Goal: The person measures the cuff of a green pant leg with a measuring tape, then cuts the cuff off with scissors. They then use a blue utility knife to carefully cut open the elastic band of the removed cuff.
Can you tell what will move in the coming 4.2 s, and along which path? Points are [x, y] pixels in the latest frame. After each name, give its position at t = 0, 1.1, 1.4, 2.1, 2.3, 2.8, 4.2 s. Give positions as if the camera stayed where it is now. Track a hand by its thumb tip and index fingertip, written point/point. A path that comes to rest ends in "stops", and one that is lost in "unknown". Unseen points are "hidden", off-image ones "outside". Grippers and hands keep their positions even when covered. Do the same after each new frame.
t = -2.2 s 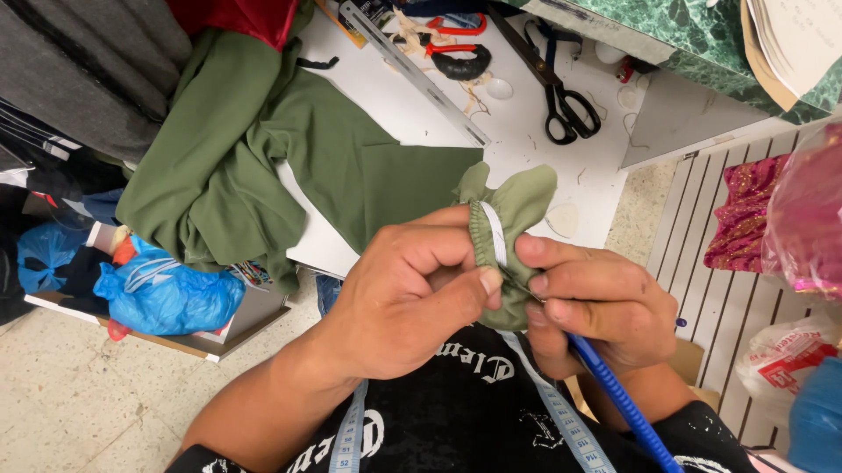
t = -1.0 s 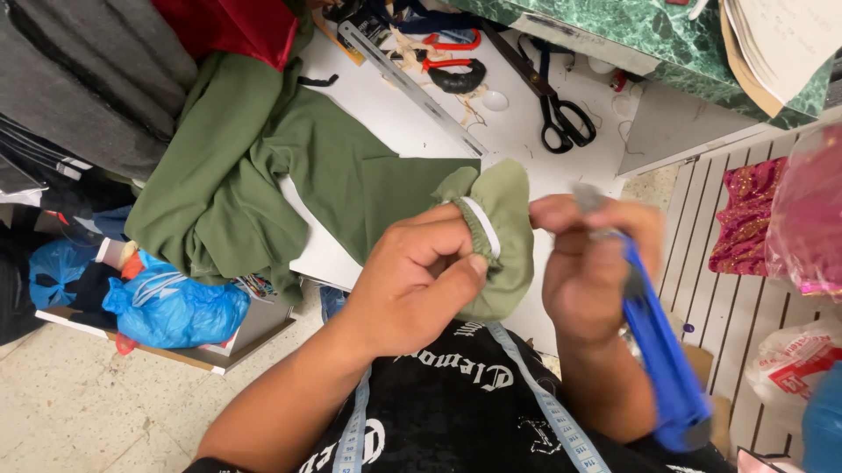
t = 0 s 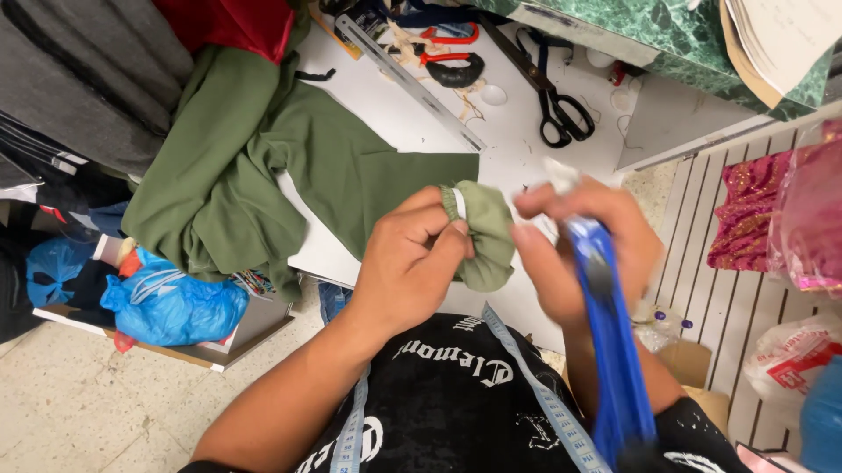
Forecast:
light green elastic cuff: [483, 231] [499, 240] [512, 241] [473, 240] [477, 230] [468, 275] [341, 249]
blue utility knife: [608, 322] [589, 367] [629, 365] [645, 316] [617, 344] [570, 380] [441, 416]
left hand: [463, 225]/[464, 261] [489, 257]/[496, 293] [488, 272]/[482, 309] [457, 243]/[445, 245] [470, 260]/[454, 243] [444, 300]/[451, 319] [323, 283]/[305, 315]
right hand: [509, 230]/[559, 217] [524, 291]/[547, 287] [566, 304]/[577, 294] [567, 246]/[552, 228] [507, 259]/[540, 258] [478, 298]/[517, 306] [395, 310]/[407, 307]

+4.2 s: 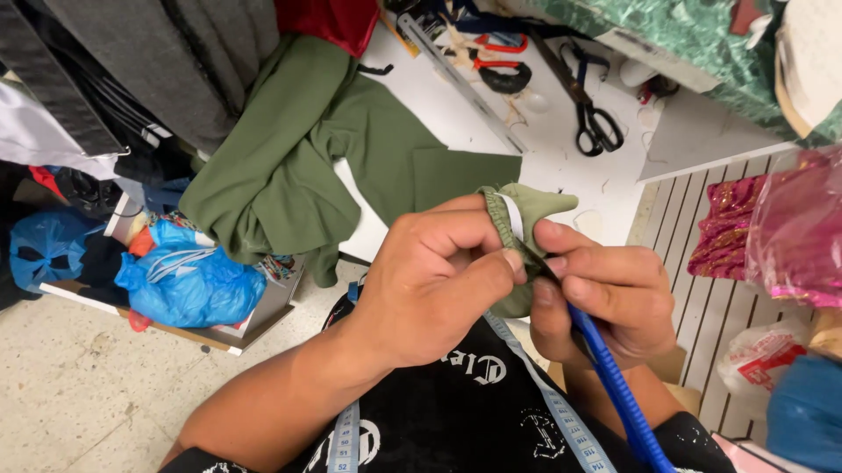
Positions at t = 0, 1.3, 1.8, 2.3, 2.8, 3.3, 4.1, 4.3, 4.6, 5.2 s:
light green elastic cuff: [518, 233] [655, 277] [559, 230] [523, 235] [527, 205] [562, 239] [580, 266] [585, 250] [564, 219] [557, 220]
blue utility knife: [608, 368] [806, 395] [684, 297] [663, 292] [630, 355] [645, 358] [692, 370] [717, 342] [677, 313] [663, 298]
left hand: [517, 258]/[500, 284] [622, 311]/[612, 332] [573, 255]/[552, 273] [503, 232]/[488, 261] [512, 226]/[501, 255] [542, 263]/[520, 292] [540, 288]/[539, 311] [549, 272]/[550, 298] [554, 257]/[530, 275] [537, 210]/[538, 235]
right hand: [546, 286]/[575, 281] [703, 333]/[720, 332] [570, 228]/[600, 230] [542, 221]/[581, 223] [564, 280]/[541, 254] [577, 290]/[609, 284] [631, 324]/[656, 314] [681, 286]/[683, 258] [566, 242]/[605, 236] [584, 196]/[615, 199]

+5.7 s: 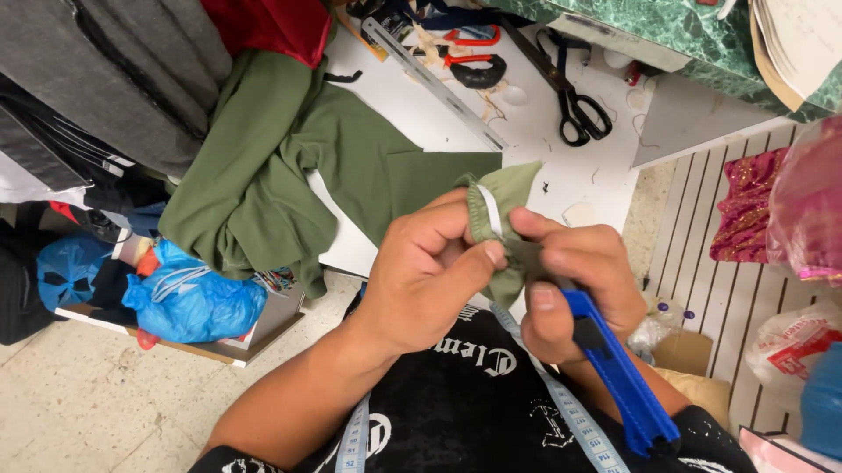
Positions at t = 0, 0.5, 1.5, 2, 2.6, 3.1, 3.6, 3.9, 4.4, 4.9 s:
light green elastic cuff: [503, 221] [512, 227] [522, 253] [513, 238] [526, 206] [494, 218] [528, 194] [506, 205] [510, 201] [491, 222]
blue utility knife: [608, 357] [607, 351] [638, 393] [649, 370] [653, 248] [595, 292] [641, 271] [618, 280] [620, 282] [644, 326]
left hand: [498, 246]/[496, 264] [505, 257]/[505, 278] [498, 291]/[470, 305] [489, 262]/[477, 283] [498, 269]/[495, 253] [475, 231]/[470, 256] [460, 221]/[467, 233] [486, 222]/[488, 231] [486, 230]/[485, 260] [470, 233]/[457, 266]
right hand: [547, 285]/[549, 260] [540, 291]/[570, 281] [570, 322]/[600, 310] [583, 311]/[572, 292] [554, 180]/[576, 185] [505, 216]/[531, 220] [551, 184]/[579, 188] [519, 204]/[548, 205] [520, 196]/[552, 200] [527, 229]/[552, 209]

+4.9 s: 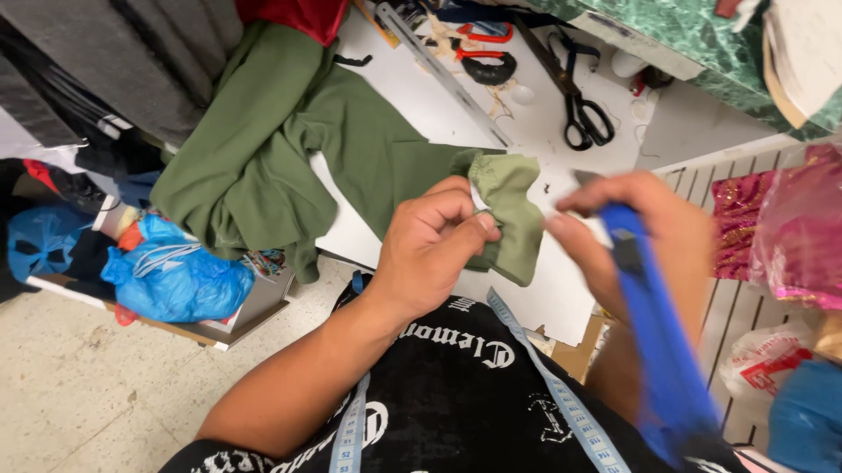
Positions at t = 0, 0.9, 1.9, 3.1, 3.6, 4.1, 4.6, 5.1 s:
light green elastic cuff: [509, 210] [533, 197] [538, 205] [499, 224] [501, 202] [487, 221] [502, 219] [511, 227]
blue utility knife: [655, 322] [610, 360] [636, 369] [633, 293] [637, 286] [652, 370] [605, 368] [609, 362]
left hand: [487, 219]/[471, 252] [523, 243]/[498, 272] [515, 260]/[509, 283] [485, 230]/[474, 260] [500, 222]/[503, 235] [474, 214]/[464, 246] [494, 244]/[501, 273] [505, 252]/[512, 281]
right hand: [544, 219]/[569, 202] [556, 289]/[588, 284] [583, 308]/[607, 294] [508, 224]/[549, 224] [514, 213]/[548, 207] [565, 285]/[572, 275] [540, 294]/[574, 283] [549, 289]/[579, 287]

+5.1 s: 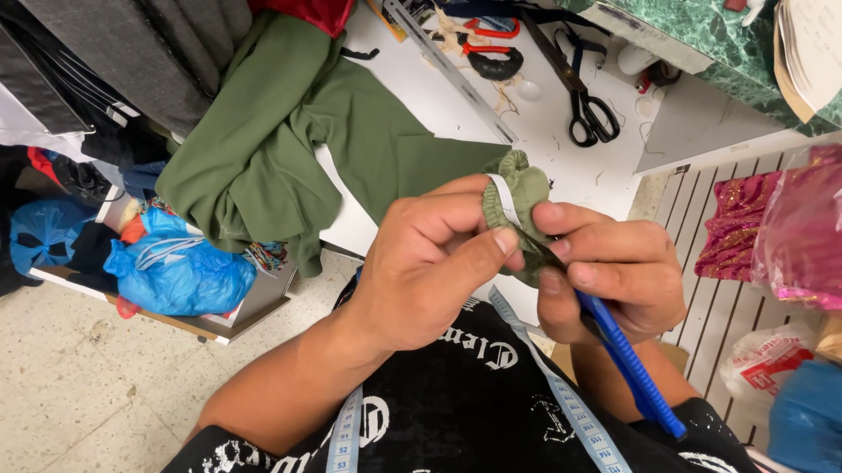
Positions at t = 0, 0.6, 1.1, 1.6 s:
light green elastic cuff: [518, 210] [534, 224] [534, 229] [520, 220]
blue utility knife: [616, 344] [642, 358] [646, 352] [663, 362]
left hand: [513, 233]/[519, 263] [509, 248]/[497, 282] [504, 249]/[492, 282] [494, 254]/[484, 281]
right hand: [555, 274]/[586, 270] [581, 301]/[618, 289] [586, 302]/[614, 294] [571, 286]/[576, 287]

